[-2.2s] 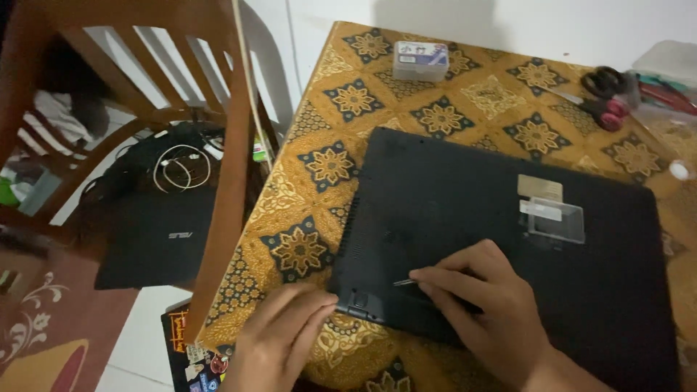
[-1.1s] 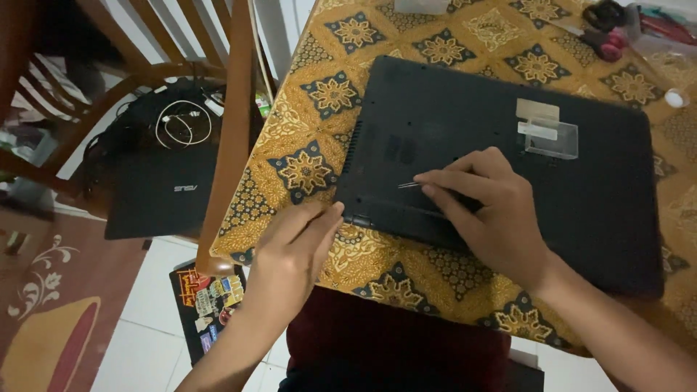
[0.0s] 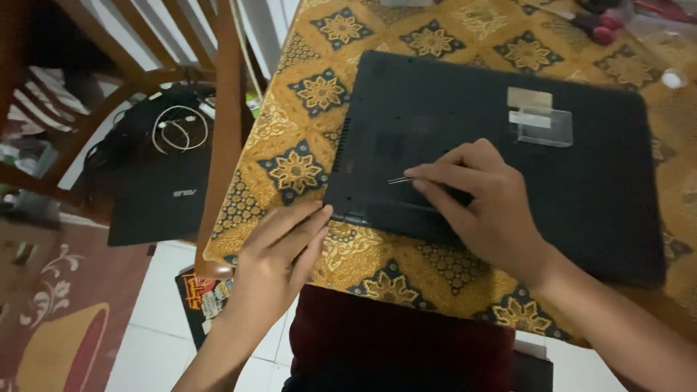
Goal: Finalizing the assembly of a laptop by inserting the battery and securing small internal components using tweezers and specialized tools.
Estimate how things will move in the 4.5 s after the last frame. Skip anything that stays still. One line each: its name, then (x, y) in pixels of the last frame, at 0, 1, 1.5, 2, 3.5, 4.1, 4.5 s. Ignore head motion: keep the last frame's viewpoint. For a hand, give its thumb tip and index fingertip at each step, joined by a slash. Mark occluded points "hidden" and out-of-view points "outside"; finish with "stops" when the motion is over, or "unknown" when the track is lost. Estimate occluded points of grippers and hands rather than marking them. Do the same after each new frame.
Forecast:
metal tweezers: (407, 179) (547, 128) (560, 138) (571, 147) (527, 152) (381, 220) (384, 222)
left hand: (322, 236)/(329, 210) (332, 210)/(342, 191) (294, 122)/(331, 124) (388, 52)/(426, 61) (412, 105)/(429, 111) (354, 217)/(363, 205) (361, 218)/(365, 210)
right hand: (419, 185)/(409, 172) (556, 139)/(553, 121) unknown

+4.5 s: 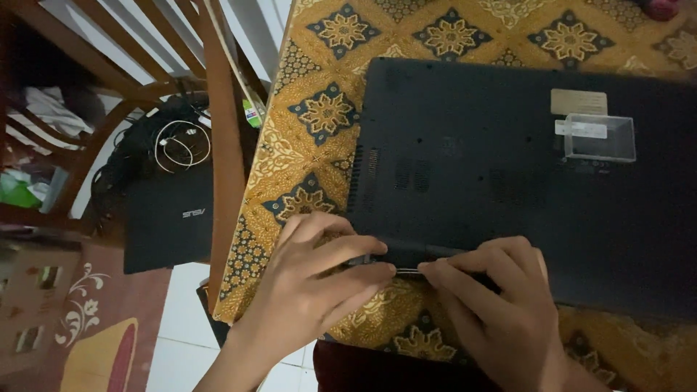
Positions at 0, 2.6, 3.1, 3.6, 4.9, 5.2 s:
left hand: (388, 281)/(393, 273) (351, 259)/(360, 225) (365, 254)/(366, 227) (351, 258)/(348, 218) (352, 266)/(348, 218) (352, 265)/(350, 217)

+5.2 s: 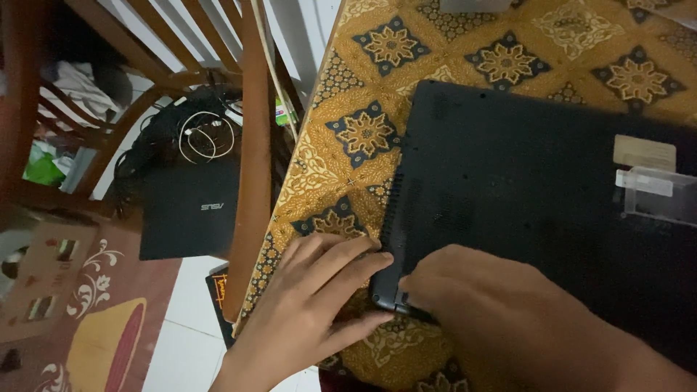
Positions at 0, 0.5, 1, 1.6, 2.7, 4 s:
metal tweezers: hidden hidden hidden hidden (690, 207) (509, 165)
left hand: (388, 311)/(391, 259) (390, 312)/(390, 260) (389, 311)/(391, 261) (391, 316)/(392, 262) (477, 154)/(490, 135) (390, 134)/(413, 127)
right hand: (424, 347)/(399, 296) (435, 291)/(406, 273) (432, 331)/(406, 280) (504, 282)/(464, 264) outside/(683, 198) (496, 156)/(487, 167)

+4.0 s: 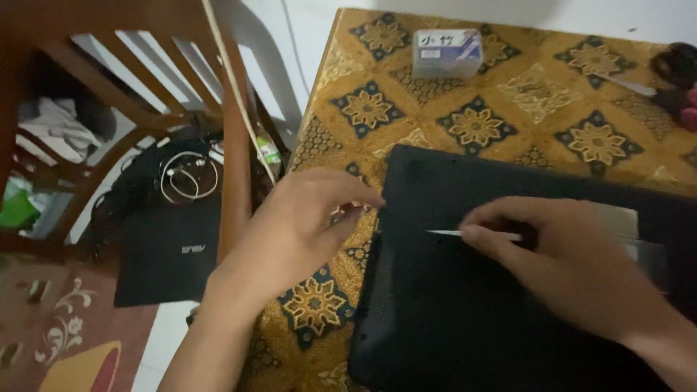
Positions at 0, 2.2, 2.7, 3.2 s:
metal tweezers: (479, 234) hidden hidden (686, 327)
left hand: (362, 211)/(384, 204) (362, 343)/(361, 327) (367, 286)/(371, 281) (412, 139)/(418, 129)

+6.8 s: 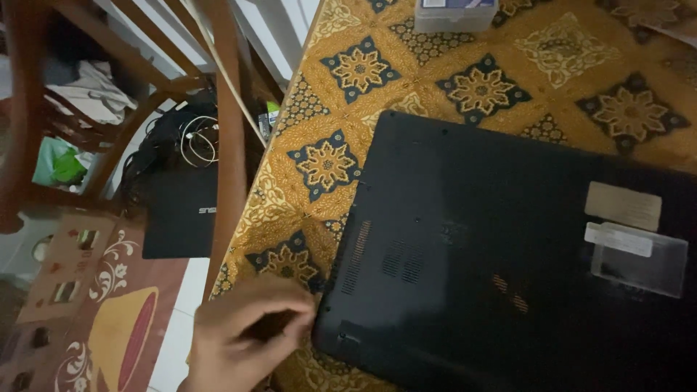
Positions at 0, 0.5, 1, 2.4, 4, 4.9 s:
left hand: (299, 311)/(310, 304) (316, 298)/(325, 281) (301, 328)/(324, 314) (316, 333)/(325, 310) (302, 364)/(326, 310) (291, 368)/(319, 311)

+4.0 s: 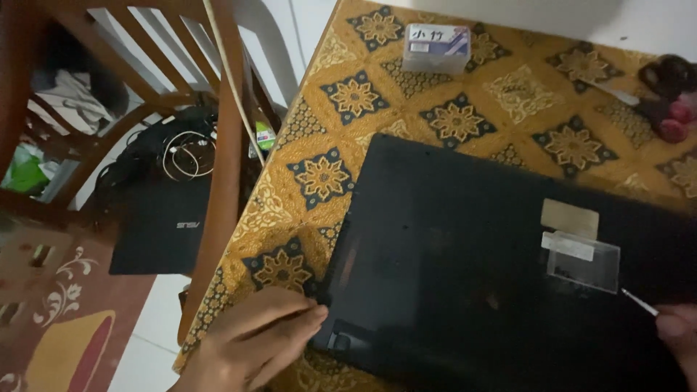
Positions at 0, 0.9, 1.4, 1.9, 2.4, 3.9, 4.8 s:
metal tweezers: (651, 310) (647, 323) (648, 318) (635, 329) (658, 334) stops
green precision screwdriver: hidden hidden hidden hidden outside outside (347, 320)
left hand: (304, 342)/(328, 291) (292, 348)/(317, 298) (306, 342)/(325, 300) (310, 325)/(317, 287) (402, 207)/(411, 180) (350, 201)/(362, 195) (359, 211)/(365, 192)
right hand: (657, 315)/(637, 315) (652, 325)/(640, 316) (652, 318)/(640, 304) (654, 342)/(640, 310) outside outside (330, 361)/(355, 306)

